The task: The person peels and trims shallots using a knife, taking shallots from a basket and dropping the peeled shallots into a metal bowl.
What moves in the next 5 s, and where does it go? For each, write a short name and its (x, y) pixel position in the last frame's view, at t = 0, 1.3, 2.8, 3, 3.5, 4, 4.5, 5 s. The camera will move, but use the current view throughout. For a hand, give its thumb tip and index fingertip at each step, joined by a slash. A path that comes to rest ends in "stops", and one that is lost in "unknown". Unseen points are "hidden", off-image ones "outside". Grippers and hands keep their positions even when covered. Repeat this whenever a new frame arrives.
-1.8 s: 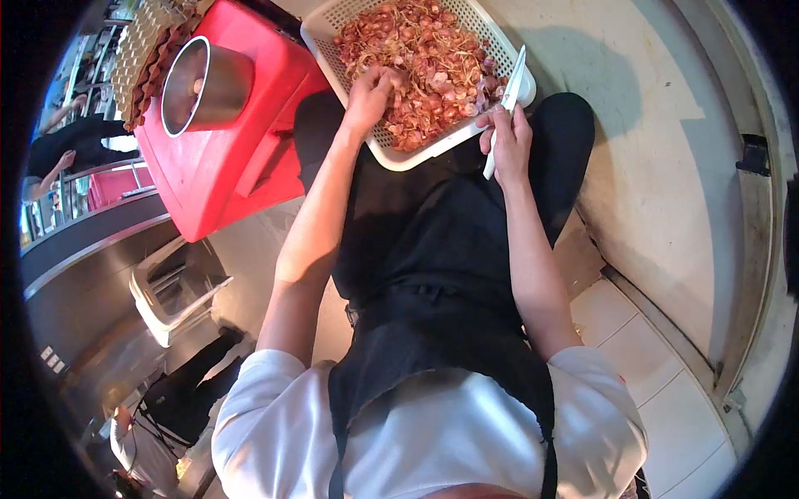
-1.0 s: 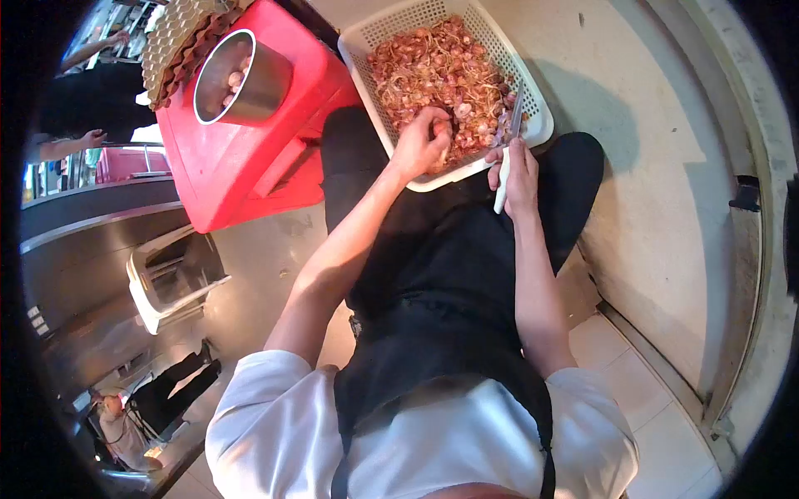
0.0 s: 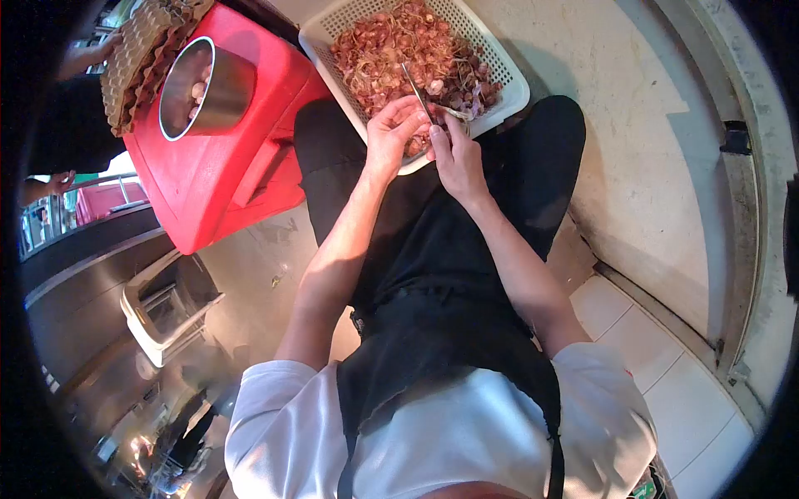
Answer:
right hand: (434, 127)/(433, 117) (439, 117)/(436, 117) (429, 133)/(437, 108) (427, 134)/(436, 110) (428, 127)/(437, 101) (425, 126)/(433, 105) (428, 126)/(429, 108) (430, 122)/(425, 104)

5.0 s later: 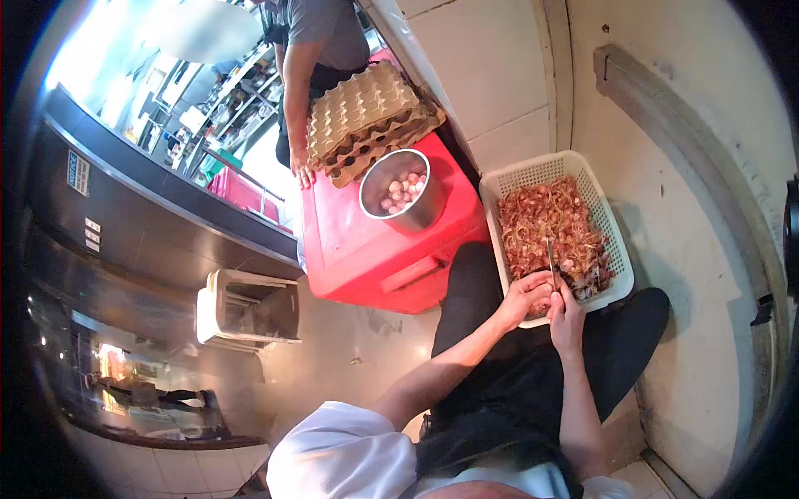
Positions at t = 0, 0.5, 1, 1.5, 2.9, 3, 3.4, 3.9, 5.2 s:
white-handled paring knife: (554, 279) (554, 280) (558, 279) (564, 295) (555, 285) (556, 286) (571, 288) (559, 286) (554, 288)

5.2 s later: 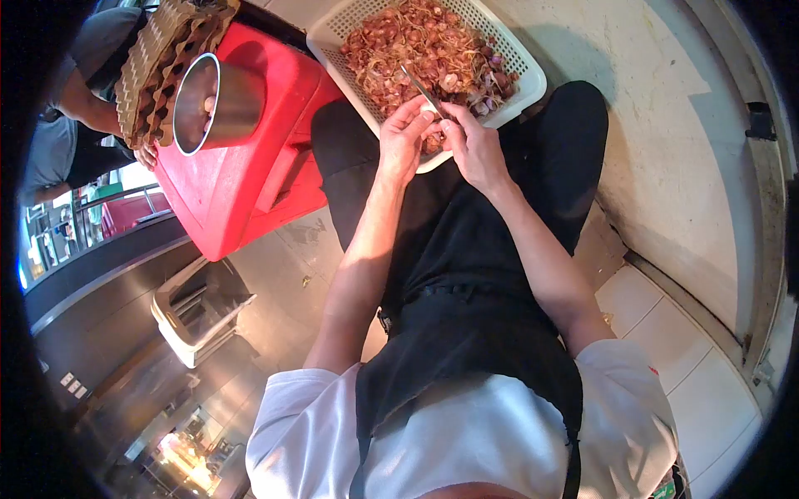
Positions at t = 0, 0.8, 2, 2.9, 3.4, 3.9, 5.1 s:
white-handled paring knife: (441, 112) (443, 112) (449, 116) (438, 116) (449, 115) (458, 120) (457, 111)

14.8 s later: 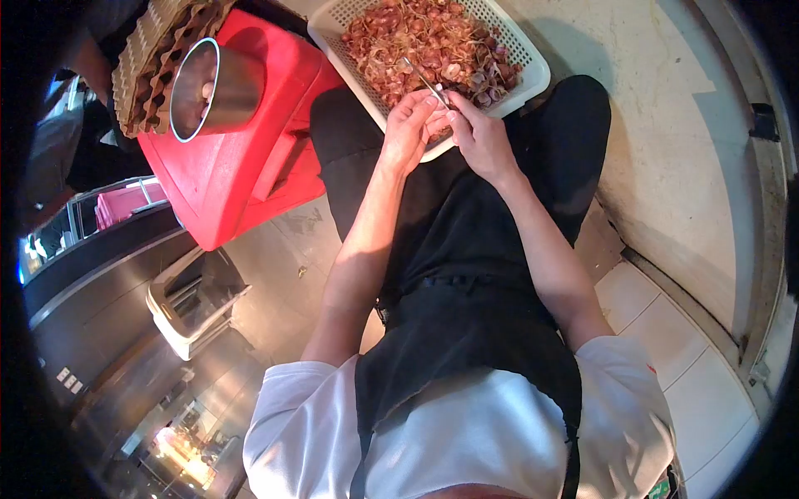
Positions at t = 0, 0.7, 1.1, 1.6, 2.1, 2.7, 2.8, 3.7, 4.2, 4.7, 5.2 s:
white-handled paring knife: (446, 105) (468, 92) (507, 101) (519, 95) (530, 90) (527, 89) (527, 89) (488, 89) (447, 101) (447, 105) (461, 105)
small shallot: (437, 106) (436, 106) (368, 82) hidden hidden hidden hidden hidden hidden hidden hidden
small shallot: hidden hidden hidden hidden hidden hidden hidden (451, 88) (441, 105) (439, 105) (441, 98)
left hand: (428, 100)/(437, 93) (433, 106)/(441, 92) (366, 84)/(375, 78) (338, 52)/(337, 34) (450, 92)/(464, 82) (430, 78)/(440, 69) (450, 99)/(456, 89) (440, 86)/(447, 78) (433, 100)/(440, 88) (433, 102)/(436, 93) (438, 101)/(439, 87)
right hand: (453, 116)/(449, 98) (471, 102)/(474, 81) (508, 89)/(515, 77) (522, 87)/(517, 77) (535, 85)/(517, 85) (530, 84)/(515, 84) (530, 84)/(515, 84) (487, 95)/(484, 82) (454, 112)/(450, 101) (455, 113)/(453, 100) (459, 104)/(453, 96)

